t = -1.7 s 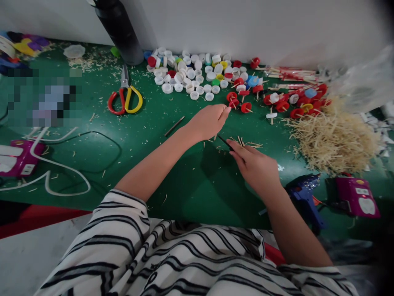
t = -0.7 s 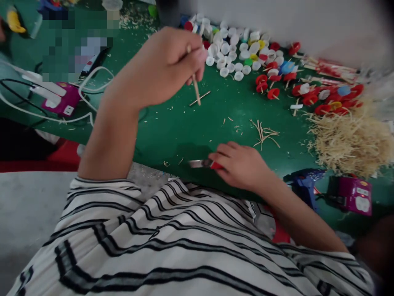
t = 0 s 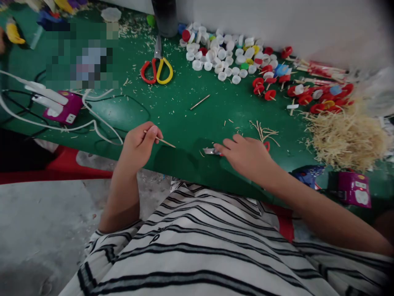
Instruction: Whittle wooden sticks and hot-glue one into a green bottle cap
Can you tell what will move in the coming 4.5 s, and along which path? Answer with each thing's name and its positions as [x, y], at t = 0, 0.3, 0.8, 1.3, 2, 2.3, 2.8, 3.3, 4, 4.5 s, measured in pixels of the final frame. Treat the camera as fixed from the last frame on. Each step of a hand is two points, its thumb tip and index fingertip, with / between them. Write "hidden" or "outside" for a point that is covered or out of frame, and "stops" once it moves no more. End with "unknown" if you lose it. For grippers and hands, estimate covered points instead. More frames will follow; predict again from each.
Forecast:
thin wooden stick: [163, 141] [175, 142] [179, 139] [179, 140] [185, 138] stops
red utility knife: [217, 151] [259, 144] [214, 157] [270, 140] [253, 131] [269, 134] [250, 123] [248, 119] [220, 147] [272, 142]
left hand: [156, 128]/[161, 139] [171, 130]/[174, 142] [173, 126]/[177, 137] [173, 126]/[176, 139] [177, 126]/[182, 140] [178, 128]/[183, 141] [175, 127]/[181, 140] [178, 128]/[182, 140] [171, 122]/[176, 137] [175, 123]/[180, 138]
right hand: [230, 151]/[217, 147] [271, 145]/[262, 141] [223, 160]/[205, 156] [285, 144]/[262, 139] [267, 135]/[243, 131] [283, 138]/[261, 134] [265, 127]/[242, 121] [262, 128]/[242, 117] [233, 152]/[212, 142] [284, 151]/[266, 141]

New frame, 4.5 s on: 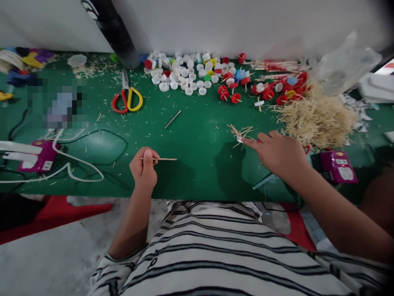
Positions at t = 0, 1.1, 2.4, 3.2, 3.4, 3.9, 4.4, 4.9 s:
thin wooden stick: [162, 160] [211, 130] [213, 124] [211, 127] [211, 127] [210, 124] [212, 127] [212, 128]
red utility knife: [249, 141] [247, 128] [235, 134] [221, 128] [220, 128] stops
left hand: [148, 148]/[159, 159] [216, 111]/[214, 116] [219, 108]/[205, 115] [216, 108]/[206, 116] [216, 107]/[206, 117] [215, 105]/[203, 115] [219, 106]/[208, 118] [218, 106]/[208, 118]
right hand: [261, 147]/[244, 141] [247, 127]/[234, 115] [234, 139]/[231, 129] [226, 134]/[216, 121] [225, 134]/[215, 121] [228, 138]/[217, 126] stops

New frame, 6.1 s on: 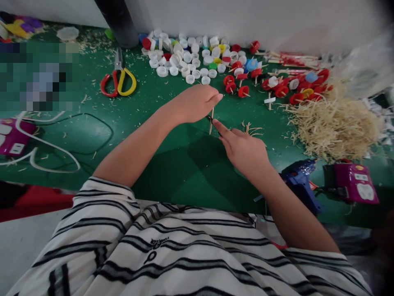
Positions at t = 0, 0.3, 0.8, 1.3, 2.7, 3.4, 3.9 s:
red utility knife: [217, 127] [218, 129] [219, 140] [217, 129] [219, 132] [217, 131] [215, 129]
right hand: [224, 138]/[215, 121] [224, 140]/[217, 123] [224, 148]/[215, 134] [224, 139]/[216, 123] [226, 142]/[219, 127] [227, 145]/[216, 127] [226, 144]/[214, 125]

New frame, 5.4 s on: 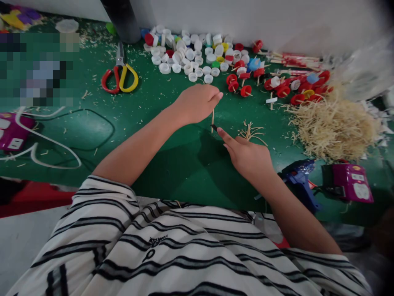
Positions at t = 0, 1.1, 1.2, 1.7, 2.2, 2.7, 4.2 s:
thin wooden stick: [213, 117] [216, 121] [215, 121] [212, 119] [212, 123] stops
red utility knife: [220, 133] [219, 138] [220, 139] [225, 142] [222, 165] [226, 185] [226, 185]
left hand: [222, 93]/[208, 105] [228, 97]/[214, 110] [237, 104]/[222, 116] [223, 92]/[207, 105] [235, 90]/[209, 104] [233, 90]/[211, 106] [227, 96]/[209, 108]
right hand: [227, 145]/[219, 129] [229, 150]/[216, 132] [228, 148]/[217, 132] [234, 152]/[224, 137] [228, 182]/[220, 164] [183, 208]/[176, 205] [193, 194]/[190, 195]

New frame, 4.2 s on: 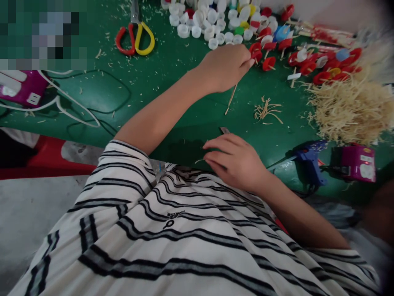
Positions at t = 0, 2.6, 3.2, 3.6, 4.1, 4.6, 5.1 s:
thin wooden stick: [233, 95] [219, 6] [222, 11] [223, 21] [224, 22] [224, 31] [225, 33]
red utility knife: [227, 132] [238, 120] [241, 122] [201, 110] [243, 122] [234, 129] [255, 129]
left hand: [255, 59]/[236, 71] outside outside outside outside outside/[207, 8] outside/[208, 13]
right hand: [210, 158]/[205, 161] [249, 125]/[239, 120] [250, 131]/[241, 124] [211, 118]/[202, 113] [254, 130]/[243, 124] [245, 134]/[233, 128] [256, 130]/[246, 119]

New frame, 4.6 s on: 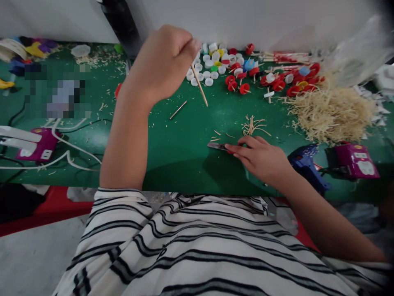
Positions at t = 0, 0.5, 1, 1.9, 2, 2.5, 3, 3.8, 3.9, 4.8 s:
thin wooden stick: [199, 83] [200, 83] [199, 83] [206, 93] [206, 94] [207, 96] [207, 98] [210, 104] [212, 106] [221, 112]
red utility knife: [227, 149] [244, 147] [255, 144] [253, 147] [247, 146] [245, 141] [244, 135] [254, 144] stops
left hand: [197, 42]/[182, 73] [200, 46]/[183, 75] [199, 44]/[184, 73] [209, 59]/[191, 81] [208, 60]/[191, 82] [209, 65]/[193, 83] [209, 68]/[192, 83] [212, 80]/[198, 90] [214, 84]/[201, 93] [228, 94]/[221, 102]
right hand: [238, 152]/[226, 147] [247, 148]/[235, 139] [252, 136]/[240, 138] [252, 150]/[243, 142] [247, 150]/[238, 143] [248, 143]/[238, 136] [246, 138]/[237, 131] [253, 147]/[245, 139] [257, 146]/[249, 138] [258, 143]/[246, 137]

